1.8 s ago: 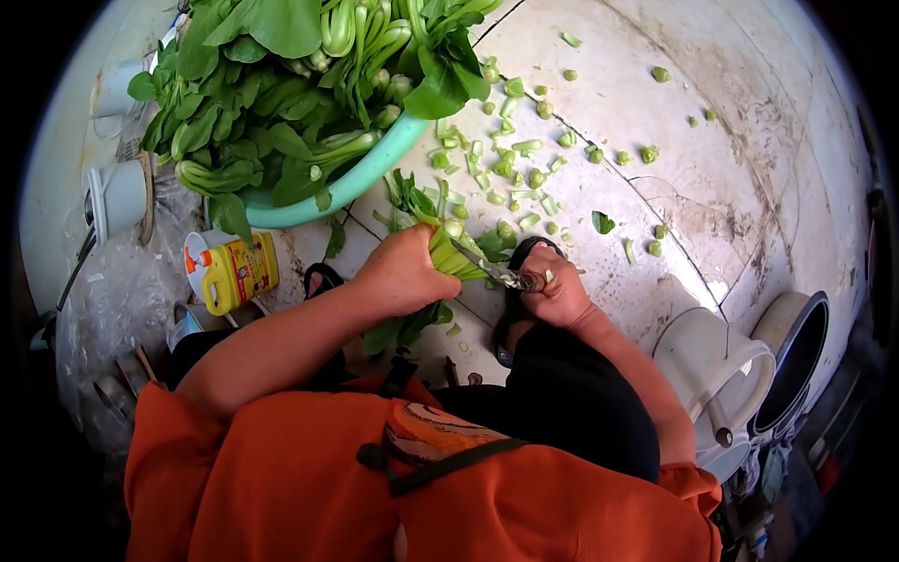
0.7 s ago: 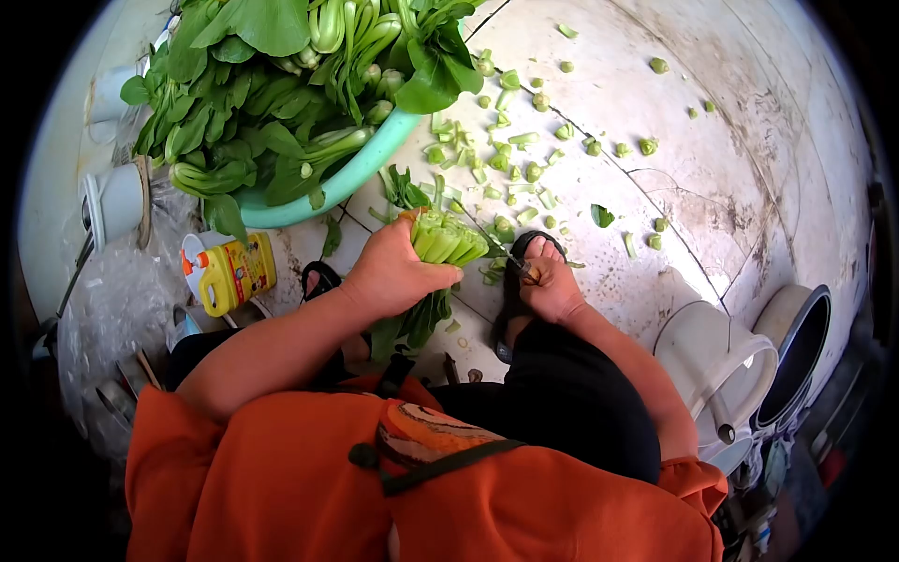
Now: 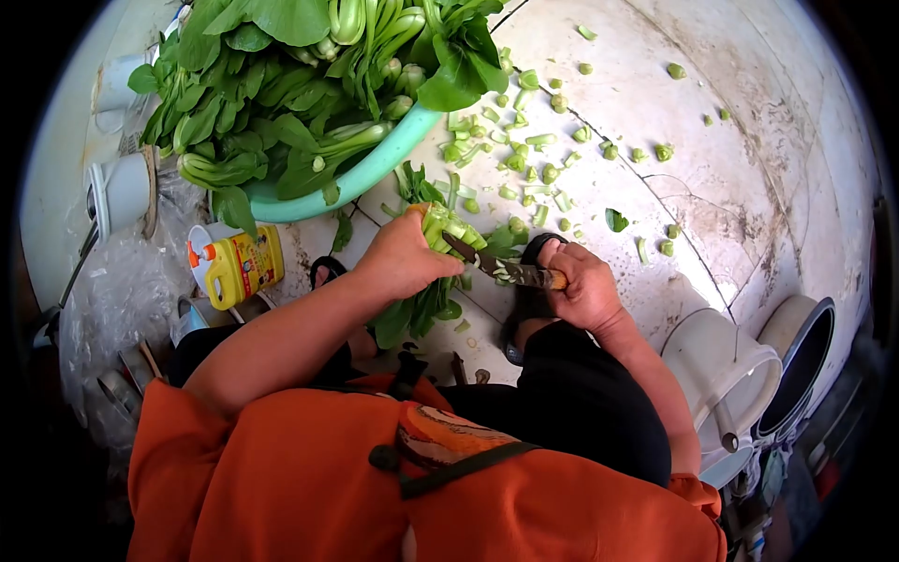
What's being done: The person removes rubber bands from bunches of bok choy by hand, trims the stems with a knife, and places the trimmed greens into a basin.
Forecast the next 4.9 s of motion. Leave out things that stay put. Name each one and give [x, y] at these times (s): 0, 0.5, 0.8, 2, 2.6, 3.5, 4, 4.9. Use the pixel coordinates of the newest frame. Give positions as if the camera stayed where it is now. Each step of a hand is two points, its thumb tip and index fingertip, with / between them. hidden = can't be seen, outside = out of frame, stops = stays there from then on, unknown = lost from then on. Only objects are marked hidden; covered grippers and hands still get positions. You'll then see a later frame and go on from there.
curved knife with wooden handle: [506, 270] [502, 269] [518, 240] [523, 216] [559, 200] [543, 204] [552, 203] [559, 190]
bunch of bok choy: [430, 260] [429, 261] [431, 261] [474, 270] [482, 276] [500, 270] [499, 275] [486, 275]
left hand: [456, 267]/[429, 213] [453, 267]/[425, 214] [446, 271]/[422, 218] [482, 299]/[483, 237] [473, 288]/[497, 242] [516, 273]/[518, 227] [524, 286]/[537, 257] [502, 274]/[471, 227]
right hand: [555, 280]/[553, 273] [553, 276]/[553, 268] [564, 263]/[567, 263] [523, 295]/[519, 278] [542, 275]/[532, 250] [526, 269]/[527, 268] [526, 269]/[523, 260] [523, 251]/[534, 237]

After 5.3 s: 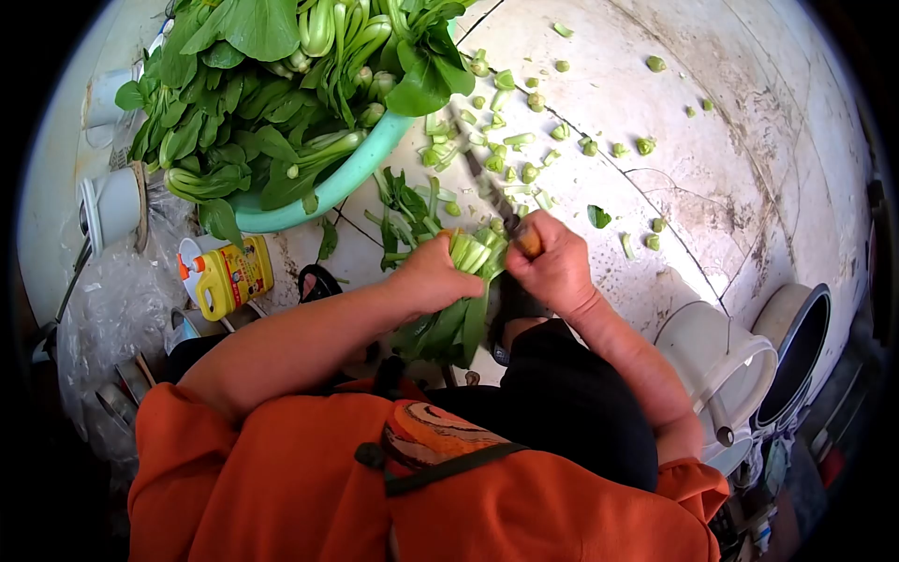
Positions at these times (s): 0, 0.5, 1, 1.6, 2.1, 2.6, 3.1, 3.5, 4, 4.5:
curved knife with wooden handle: [496, 197] [492, 227] [479, 258] [485, 261] [486, 269] [494, 251] [524, 210] [545, 203] stops
bunch of bok choy: [461, 284] [426, 279] [423, 280] [424, 288] [416, 290] [421, 279] [426, 264] [443, 256] [444, 261] [450, 233]
left hand: [483, 284]/[474, 252] [444, 280]/[453, 249] [445, 279]/[451, 240] [447, 290]/[452, 261] [432, 300]/[445, 267] [427, 294]/[442, 246] [426, 288]/[440, 218] [454, 272]/[456, 211] [449, 292]/[459, 233] [455, 251]/[453, 185]
right hand: [514, 245]/[526, 235] [532, 274]/[530, 255] [525, 302]/[520, 280] [530, 292]/[529, 278] [529, 303]/[536, 297] [527, 302]/[524, 297] [537, 268]/[537, 260] [502, 230]/[500, 179] [543, 204]/[541, 170] [485, 219]/[473, 190]

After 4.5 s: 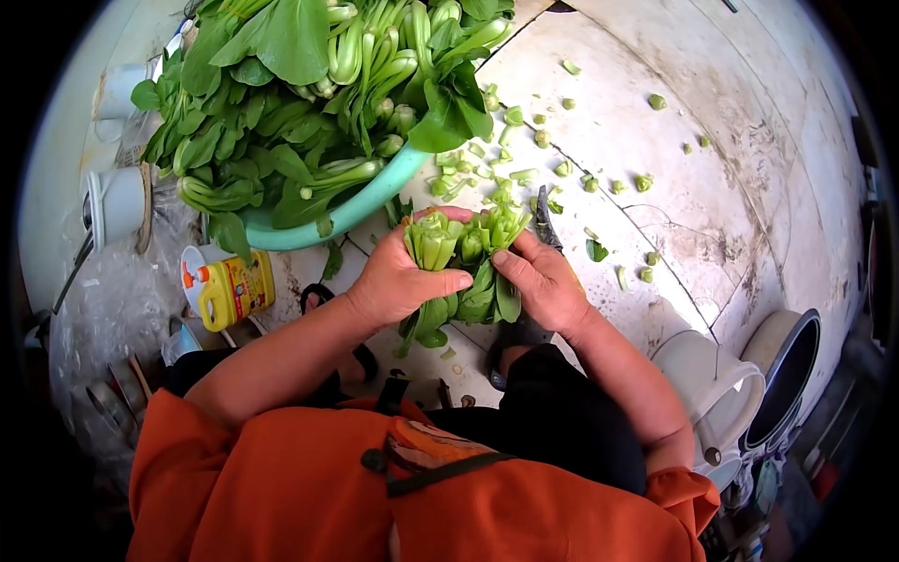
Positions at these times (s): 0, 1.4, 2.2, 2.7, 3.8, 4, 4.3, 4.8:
bunch of bok choy: [464, 267] [472, 262] outside hidden hidden hidden hidden hidden
bunch of bok choy: hidden hidden hidden hidden [103, 170] [103, 170] [125, 136] [73, 208]
left hand: [469, 284]/[468, 222] [492, 274]/[462, 193] [247, 278]/[255, 227] [124, 194]/[130, 177] [94, 210]/[95, 200] [97, 205]/[97, 196] [95, 208]/[95, 200] [103, 171]/[126, 150]
right hand: [497, 255]/[485, 227] [453, 292]/[466, 221] unknown

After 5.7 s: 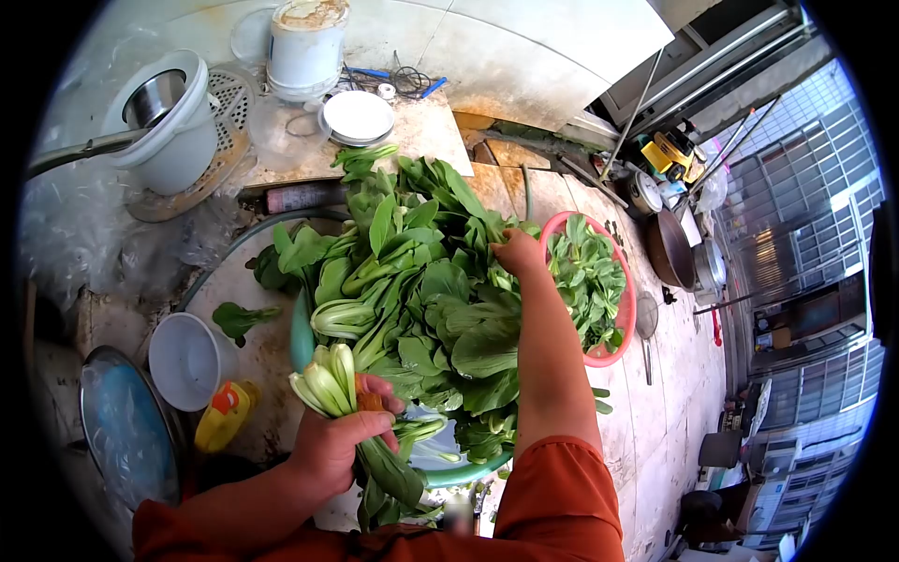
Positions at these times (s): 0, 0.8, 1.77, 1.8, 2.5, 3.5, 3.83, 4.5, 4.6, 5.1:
bunch of bok choy: [354, 421] [435, 524] [419, 519] [417, 516] outside outside outside [495, 533] stops
left hand: [384, 420]/[384, 391] [459, 503]/[470, 436] [439, 492]/[444, 456] [436, 491]/[441, 453] [458, 540]/[479, 502] outside/[528, 558] [519, 559]/[526, 530] [490, 535]/[492, 514] [483, 532]/[483, 515] [485, 533]/[483, 524]
right hand: [492, 246]/[504, 232] [482, 467]/[465, 444] [537, 340]/[543, 304] [539, 341]/[546, 307] outside/[491, 554] outside/[555, 556] [563, 548]/[553, 521] [480, 524]/[480, 521] [477, 521]/[477, 519] [487, 540]/[491, 533]

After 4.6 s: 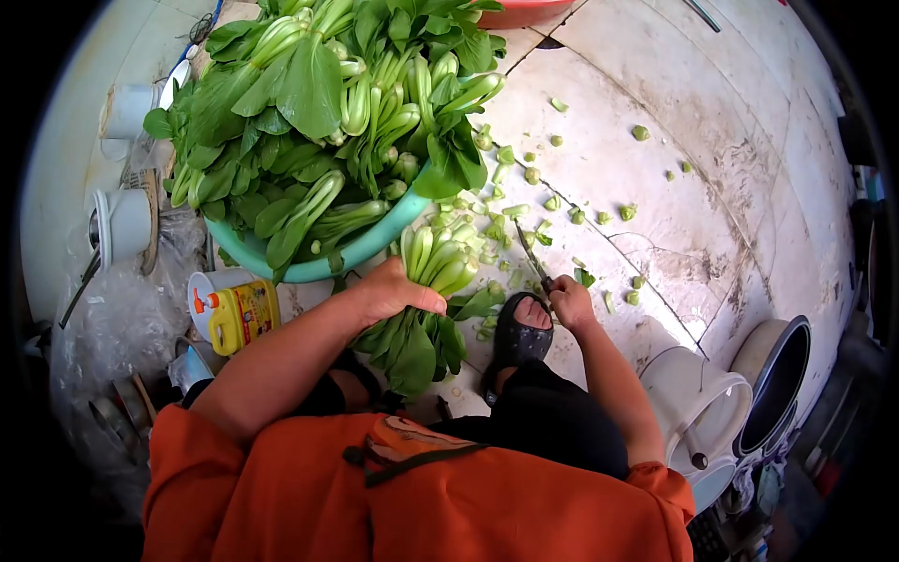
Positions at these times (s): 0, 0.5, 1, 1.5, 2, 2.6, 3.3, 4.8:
curved knife with wooden handle: [538, 266] [456, 293] [457, 302] [471, 290] [490, 318] [504, 298] [457, 307] [539, 244]
bunch of bok choy: [421, 299] [429, 311] [430, 313] [433, 317] [429, 326] [431, 336] [431, 328] [439, 319]
left hand: [438, 307]/[452, 277] [446, 309]/[456, 292] [446, 319]/[462, 295] [445, 326]/[463, 304] [434, 348]/[458, 319] [437, 363]/[470, 320] [452, 334]/[444, 288] [462, 320]/[434, 262]
right hand: [553, 296]/[553, 293] [486, 322]/[490, 306] [485, 322]/[490, 307] [494, 317]/[502, 307] [499, 333]/[500, 318] [512, 325]/[512, 314] [484, 324]/[487, 310] [476, 309]/[484, 269]

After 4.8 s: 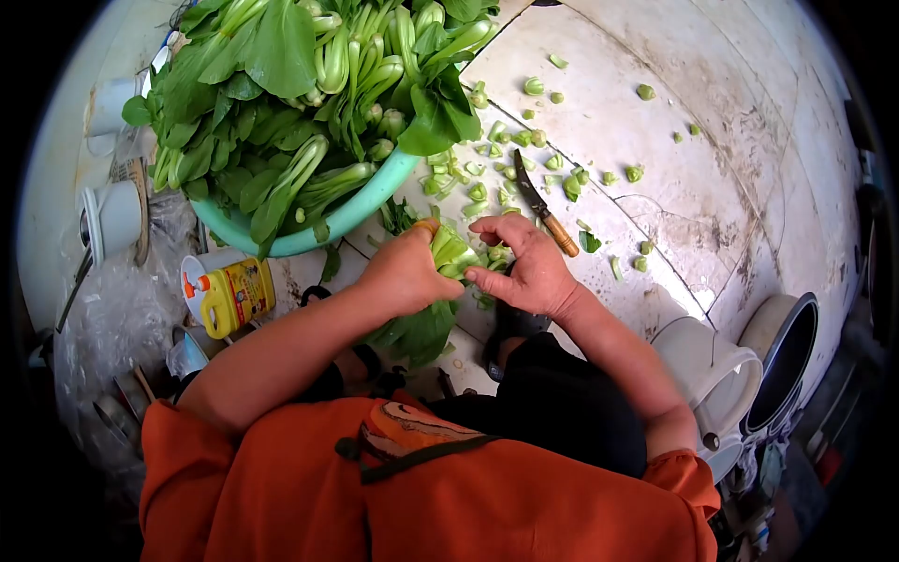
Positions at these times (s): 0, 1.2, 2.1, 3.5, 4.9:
bunch of bok choy: [433, 288] [505, 261] hidden hidden hidden
small bunch of bok choy: hidden hidden [284, 28] [285, 189] [272, 175]
left hand: [458, 288]/[426, 226] [504, 250]/[475, 192] [180, 286]/[197, 257] [136, 190]/[169, 166] [144, 208]/[155, 167]
right hand: [473, 276]/[480, 231] [497, 264]/[486, 245] outside [180, 107]/[200, 66] [257, 1]/outside

